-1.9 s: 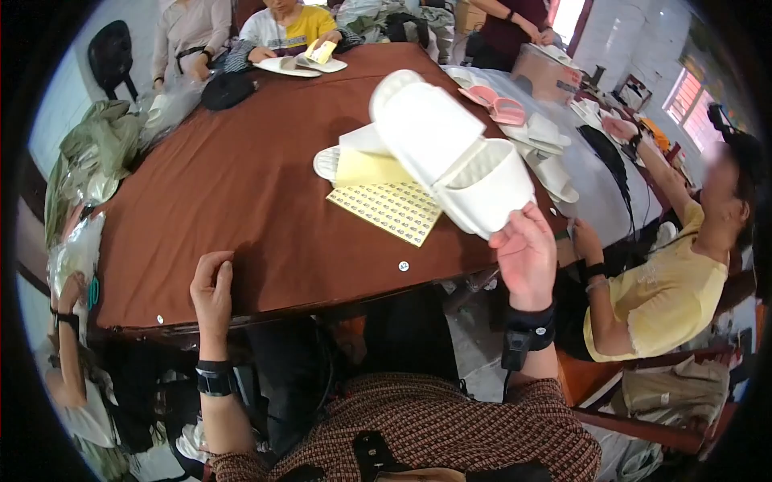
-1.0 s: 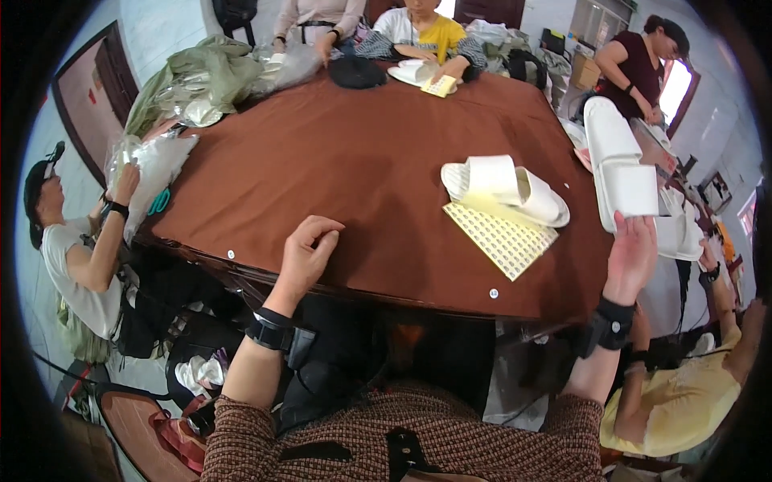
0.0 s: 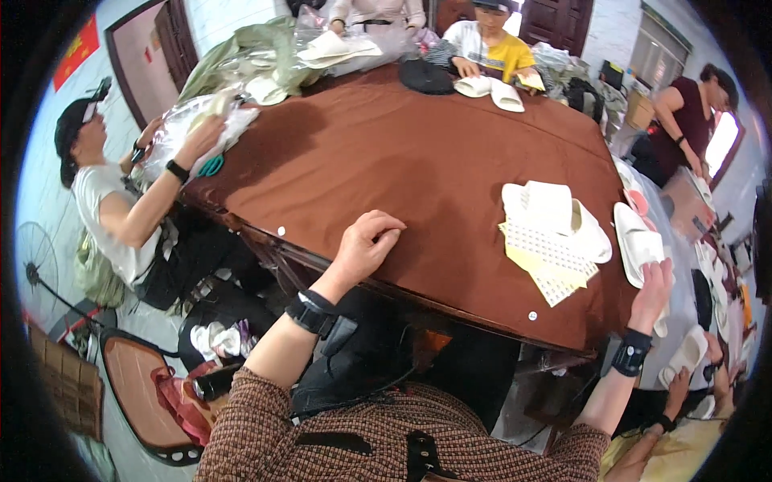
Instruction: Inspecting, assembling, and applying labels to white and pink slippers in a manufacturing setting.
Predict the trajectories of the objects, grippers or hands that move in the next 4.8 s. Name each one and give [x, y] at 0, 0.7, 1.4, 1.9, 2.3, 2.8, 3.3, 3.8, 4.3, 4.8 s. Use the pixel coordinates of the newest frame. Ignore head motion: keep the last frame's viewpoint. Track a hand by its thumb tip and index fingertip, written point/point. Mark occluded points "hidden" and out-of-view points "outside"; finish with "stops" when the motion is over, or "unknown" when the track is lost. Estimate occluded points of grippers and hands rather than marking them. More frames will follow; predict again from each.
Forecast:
white slipper labeled 36: [212, 113] [212, 113] [212, 113] [294, 116] [309, 138] [384, 190] [382, 195] [387, 192] [396, 179] [396, 188]
white slipper labeled 38: hidden [305, 137] [305, 137] [323, 133] [329, 156] [446, 186] [446, 186] [446, 186] [446, 186] [449, 201]
left hand: [387, 232]/[390, 228] [345, 199]/[348, 190] [284, 153]/[281, 139] [292, 141]/[283, 135] [307, 144]/[307, 148] [402, 186]/[408, 170] [365, 183]/[376, 170] [376, 236]/[386, 213] [410, 251]/[427, 225] [409, 271]/[421, 243]
right hand: [647, 259]/[650, 252] [581, 262]/[582, 238] [572, 255]/[567, 240] unknown

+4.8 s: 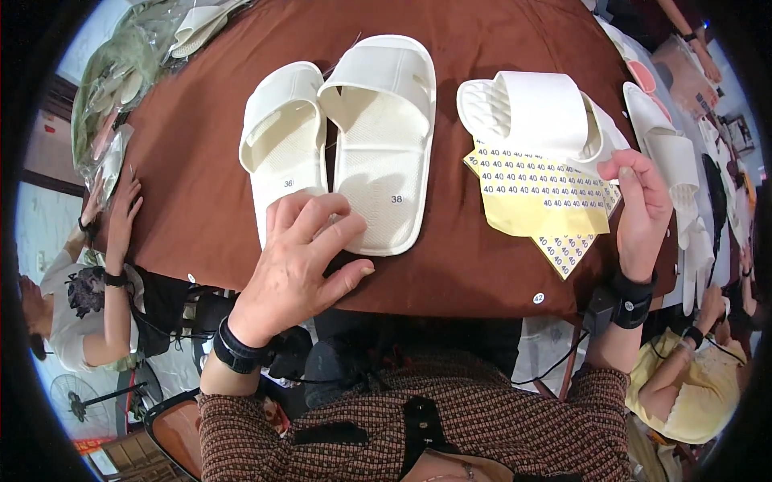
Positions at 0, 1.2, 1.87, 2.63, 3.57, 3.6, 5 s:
small size 38 sticker: [397, 199] [397, 199] [397, 199] [402, 208] [403, 209] [404, 209] [410, 187]
left hand: [358, 268]/[358, 228] [395, 263]/[391, 235] [399, 266]/[391, 235] stops
right hand: [624, 170]/[613, 154] [440, 199]/[423, 181] [431, 208]/[408, 185] [431, 208]/[407, 184] [426, 197]/[404, 176] [426, 198]/[404, 176] [439, 185]/[411, 154]

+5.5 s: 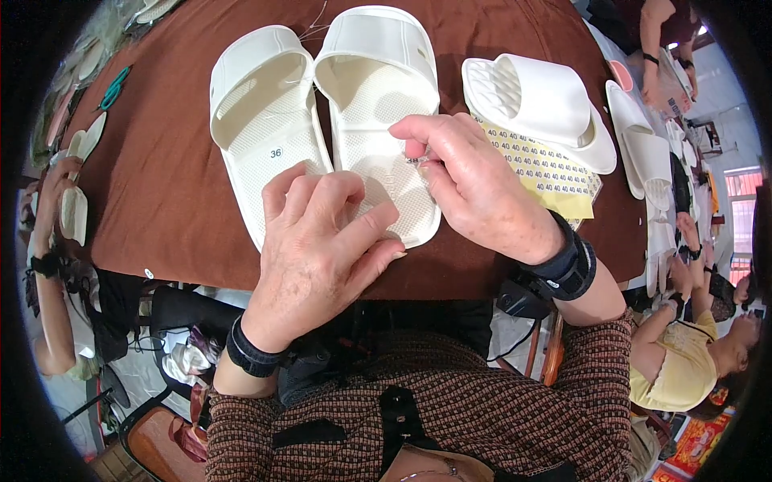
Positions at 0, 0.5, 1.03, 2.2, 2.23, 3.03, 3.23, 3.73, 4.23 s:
left hand: [391, 249]/[384, 214] [392, 216]/[402, 166] [391, 215]/[400, 171] [369, 239]/[382, 199] [366, 243]/[379, 204] [263, 195]/[265, 186] [256, 194]/[258, 185] stops
right hand: [434, 164]/[404, 133] [433, 166]/[403, 131] [437, 163]/[412, 131] [456, 165]/[424, 150] [458, 162]/[427, 148] [448, 164]/[432, 141] stops

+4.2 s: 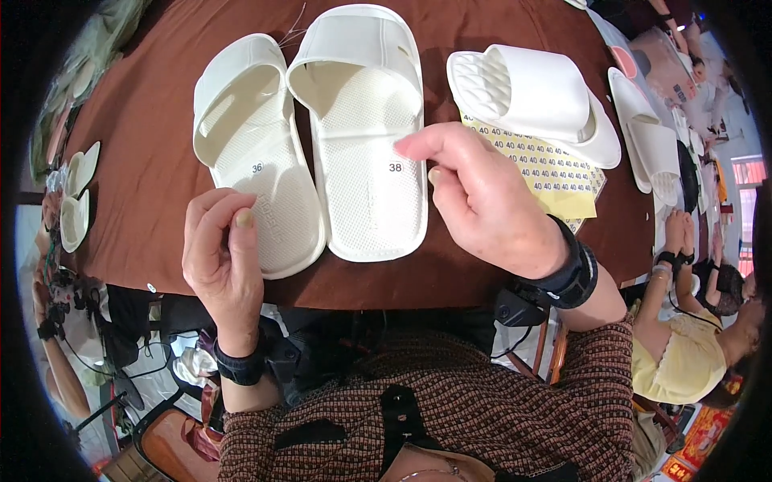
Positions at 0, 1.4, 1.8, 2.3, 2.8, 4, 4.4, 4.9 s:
white slipper labeled 36: [253, 149] [253, 149] [253, 149] [253, 149] [253, 149] [618, 132] [652, 97] [620, 91]
white slipper labeled 38: [363, 130] [363, 130] [363, 130] [363, 130] [370, 106] [660, 137] [677, 88] [671, 114]
left hand: [241, 210]/[244, 202] [228, 209]/[235, 196] [233, 200]/[238, 188] [232, 190]/[239, 180] [236, 178]/[242, 168] [196, 178]/[195, 158] [223, 170]/[220, 151] [225, 170]/[223, 150]
right hand: [435, 175]/[416, 152] [441, 176]/[418, 172] [439, 194]/[412, 192] [369, 100]/[342, 83] [292, 109]/[289, 75] [679, 117]/[661, 89] [688, 94]/[681, 83] [654, 122]/[650, 107]

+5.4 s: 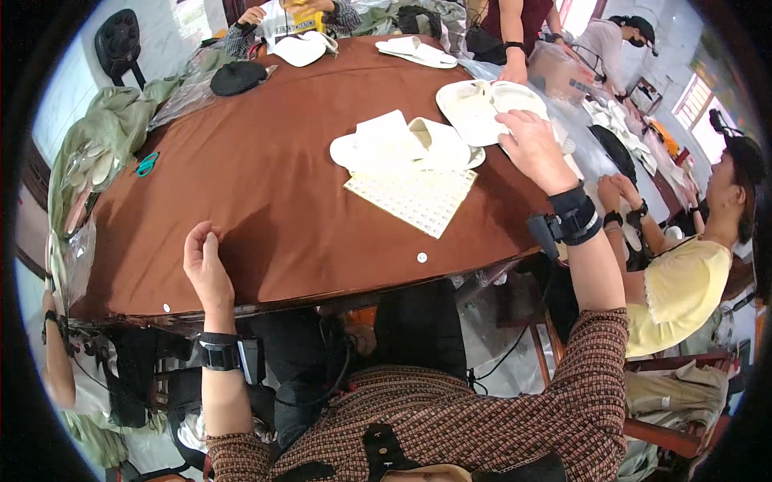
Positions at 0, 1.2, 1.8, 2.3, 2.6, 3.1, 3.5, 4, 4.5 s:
white slipper labeled 38: [519, 111] [500, 110] stops
white textured slipper labeled 40: hidden [159, 179] [159, 179] [156, 176] [151, 186] [143, 195] [152, 191] [179, 175] [240, 209]
white textured slipper labeled 38: hidden [193, 162] [193, 162] [192, 162] [195, 165] [193, 167] [193, 166] [236, 171] [336, 195]
left hand: [208, 233]/[209, 223] [227, 214]/[225, 204] [140, 199]/[145, 209] [145, 198]/[146, 204] [137, 205]/[141, 204] [130, 213]/[134, 210] [138, 204]/[142, 201] [153, 190]/[159, 184] [198, 227]/[204, 207]
right hand: [505, 136]/[500, 121] [432, 214]/[426, 204] [424, 233]/[416, 221] [418, 232]/[409, 222] [410, 234]/[402, 223] [418, 246]/[409, 234] [414, 244]/[404, 233] [409, 242]/[398, 230] [377, 185]/[360, 183]

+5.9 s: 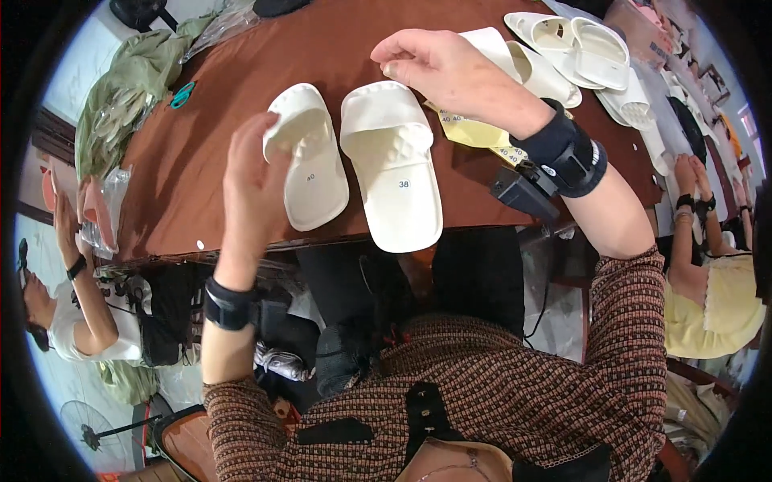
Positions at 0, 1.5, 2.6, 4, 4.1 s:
left hand: [284, 148]/[273, 119] [367, 247]/[357, 220] [398, 235]/[397, 200] stops
right hand: [387, 67]/[379, 54] [432, 205]/[421, 155] [417, 168]/[401, 143] [410, 160]/[396, 137] [410, 160]/[395, 138]

